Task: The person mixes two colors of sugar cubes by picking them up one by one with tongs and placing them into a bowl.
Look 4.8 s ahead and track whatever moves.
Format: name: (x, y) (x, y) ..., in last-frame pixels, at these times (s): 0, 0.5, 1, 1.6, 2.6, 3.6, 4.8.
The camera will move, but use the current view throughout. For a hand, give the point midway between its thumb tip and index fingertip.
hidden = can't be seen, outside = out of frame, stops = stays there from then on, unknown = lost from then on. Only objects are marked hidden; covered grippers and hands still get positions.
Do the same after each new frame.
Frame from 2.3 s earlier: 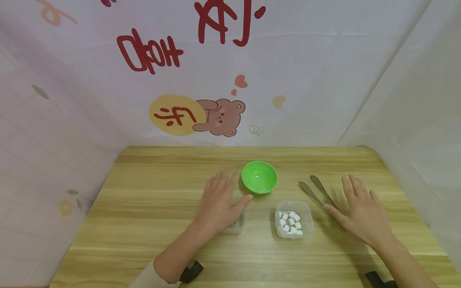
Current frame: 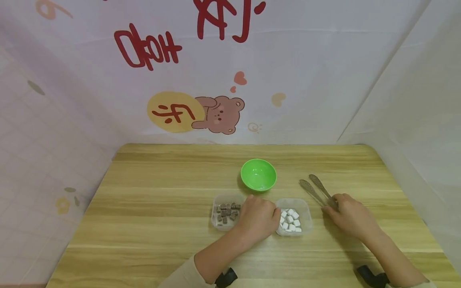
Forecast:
metal tongs: (324, 199) (333, 193) (337, 192) (335, 199) (318, 212) (306, 213) (318, 206)
right hand: (332, 206) (342, 200) (344, 198) (343, 203) (329, 213) (320, 216) (328, 209)

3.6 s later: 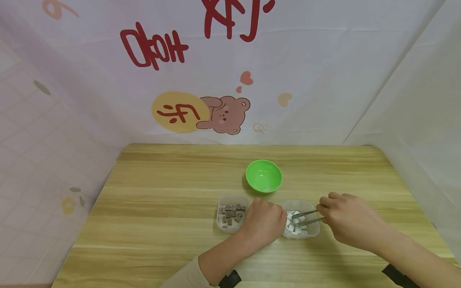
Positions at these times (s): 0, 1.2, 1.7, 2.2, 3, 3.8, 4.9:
metal tongs: (314, 216) (327, 210) (321, 189) (302, 181) (316, 183) (320, 210) (311, 212)
white sugar cube: hidden (296, 209) (289, 184) (274, 178) (259, 179) stops
right hand: (327, 219) (337, 213) (331, 193) (310, 185) (320, 186) (331, 212) (321, 213)

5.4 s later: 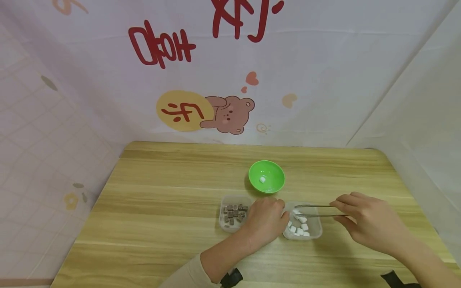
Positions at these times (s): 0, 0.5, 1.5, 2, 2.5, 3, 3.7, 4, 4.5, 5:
metal tongs: (326, 210) (320, 188) (326, 193) (329, 208) (323, 211) (315, 212) (316, 212) (325, 211) (324, 196) (304, 180)
white sugar cube: (296, 211) (287, 183) (260, 177) stops
white sugar cube: hidden hidden hidden hidden hidden hidden hidden (298, 210) (295, 190) (278, 176)
right hand: (335, 213) (329, 191) (334, 196) (339, 211) (334, 215) (330, 218) (329, 218) (329, 212) (334, 200) (314, 184)

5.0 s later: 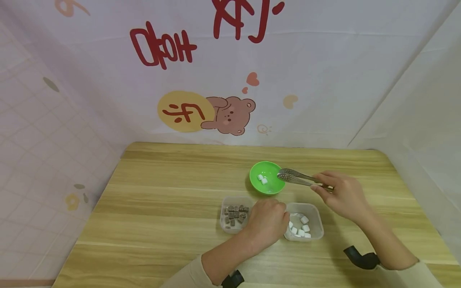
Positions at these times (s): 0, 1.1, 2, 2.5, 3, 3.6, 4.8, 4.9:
metal tongs: (305, 180) (334, 200) (317, 214) (314, 215) (322, 213) (324, 195) (324, 187) (327, 192)
white sugar cube: (279, 177) (263, 186) stops
white sugar cube: hidden hidden hidden hidden (299, 216) (292, 191) (270, 179) (270, 179)
right hand: (315, 184) (340, 203) (339, 217) (339, 220) (329, 213) (333, 199) (332, 191) (335, 195)

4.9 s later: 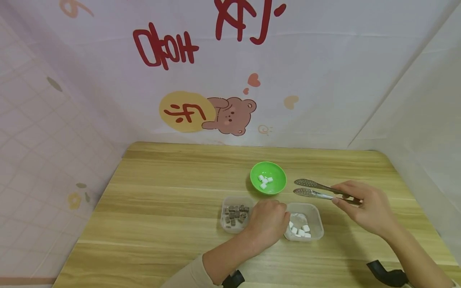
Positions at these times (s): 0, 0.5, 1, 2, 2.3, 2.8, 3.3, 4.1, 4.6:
metal tongs: (327, 193) (334, 209) (320, 214) (319, 215) (327, 214) (321, 191) (306, 183) (333, 199) (328, 213)
white sugar cube: hidden hidden hidden hidden (295, 210) (287, 186) (270, 185) stops
right hand: (335, 196) (343, 213) (327, 217) (326, 219) (337, 217) (330, 197) (315, 188) (342, 204) (337, 216)

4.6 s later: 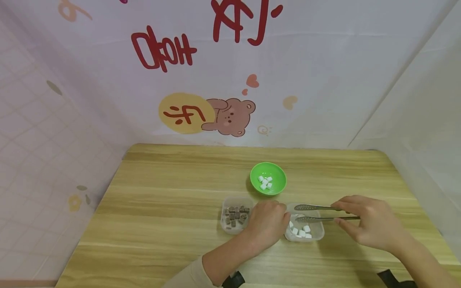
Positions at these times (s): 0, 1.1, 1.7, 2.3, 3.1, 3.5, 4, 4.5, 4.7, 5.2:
metal tongs: (328, 214) (311, 213) (310, 212) (313, 214) (312, 214) (314, 213) (327, 199) (306, 181) (309, 183) (326, 192)
white sugar cube: hidden hidden hidden hidden hidden hidden (295, 199) (272, 187) stops
right hand: (337, 217) (322, 216) (324, 216) (323, 216) (320, 217) (324, 217) (337, 203) (316, 184) (318, 186) (334, 196)

